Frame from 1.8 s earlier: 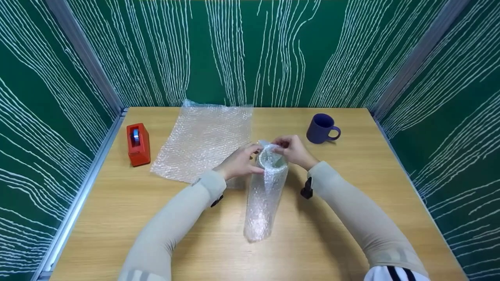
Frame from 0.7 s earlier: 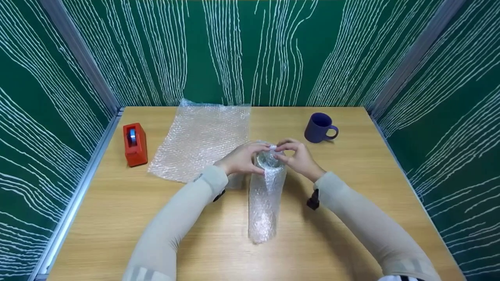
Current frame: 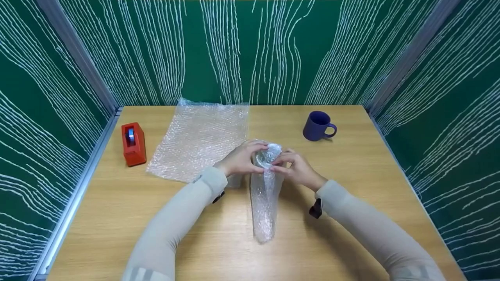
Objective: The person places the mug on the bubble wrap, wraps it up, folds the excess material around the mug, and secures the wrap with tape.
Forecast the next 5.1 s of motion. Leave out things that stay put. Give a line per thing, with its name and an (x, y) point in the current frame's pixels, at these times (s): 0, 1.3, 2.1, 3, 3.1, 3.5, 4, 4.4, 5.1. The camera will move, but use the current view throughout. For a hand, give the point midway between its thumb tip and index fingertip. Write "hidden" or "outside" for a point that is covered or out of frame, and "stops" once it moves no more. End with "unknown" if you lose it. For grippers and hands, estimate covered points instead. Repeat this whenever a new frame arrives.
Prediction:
pale mug wrapped in bubble wrap: (266, 180) (266, 180) (266, 178) (268, 172) (268, 171) (267, 167) stops
left hand: (278, 158) (279, 158) (278, 158) (278, 158) (278, 158) (278, 158) (276, 156) (277, 147) (269, 156)
right hand: (280, 166) (285, 171) (280, 199) (283, 190) (285, 189) (288, 179) (286, 172) (287, 166) (286, 162)

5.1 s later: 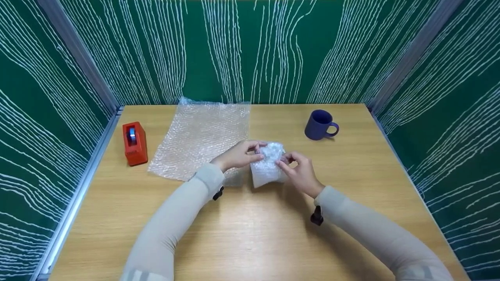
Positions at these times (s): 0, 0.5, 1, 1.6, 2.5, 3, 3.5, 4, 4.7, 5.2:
left hand: (271, 155) (272, 153) (277, 147) (277, 148) (274, 146) (258, 140) (235, 138) (213, 139) (188, 140) (169, 141)
right hand: (289, 161) (289, 157) (290, 154) (285, 148) stops

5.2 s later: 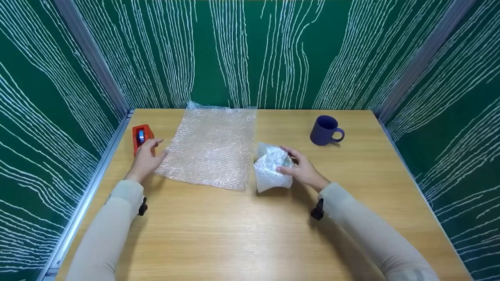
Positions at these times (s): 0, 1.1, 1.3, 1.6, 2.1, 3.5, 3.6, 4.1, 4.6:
left hand: (176, 144) (151, 143) (151, 145) (153, 146) (155, 148) (151, 151) (152, 152) (151, 158) (151, 160)

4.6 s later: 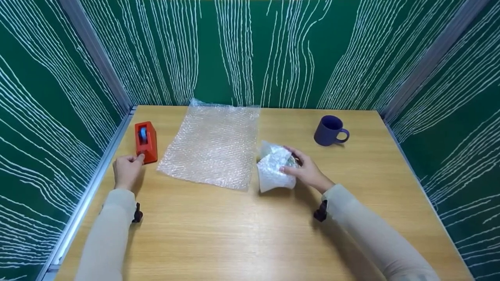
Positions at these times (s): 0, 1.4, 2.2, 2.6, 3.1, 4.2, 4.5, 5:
strip of clear tape: (142, 152) (141, 151) (140, 159) (130, 150) (142, 138) (190, 126) (202, 126) (222, 127)
left hand: (153, 158) (152, 157) (151, 161) (144, 149) (154, 136) (202, 126) (215, 126) (234, 128)

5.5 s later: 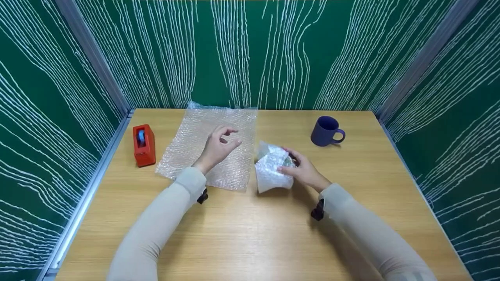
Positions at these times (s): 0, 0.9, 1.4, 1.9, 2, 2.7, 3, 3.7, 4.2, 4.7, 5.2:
strip of clear tape: (238, 133) (266, 149) (277, 157) (279, 161) (279, 161) (278, 158) (278, 155) (278, 155) (278, 154) (278, 149) (273, 139)
left hand: (250, 135) (276, 152) (286, 161) (287, 167) (287, 166) (286, 162) (286, 160) (285, 160) (285, 160) (287, 158) (285, 155)

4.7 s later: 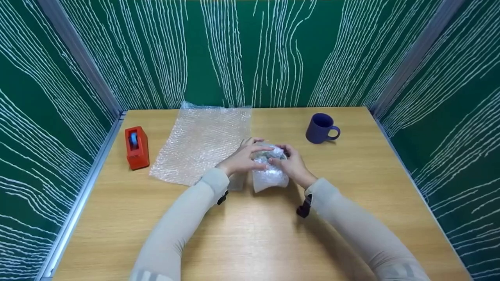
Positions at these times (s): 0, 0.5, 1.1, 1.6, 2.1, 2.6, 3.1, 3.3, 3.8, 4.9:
strip of clear tape: (273, 148) (268, 138) (267, 135) (267, 134) (264, 131) (266, 133) (273, 145) (273, 146) (275, 152) hidden
right hand: (282, 152) (286, 153) (284, 163) (284, 160) (284, 156) (284, 157) (286, 158) (286, 159) (286, 158) (283, 152)

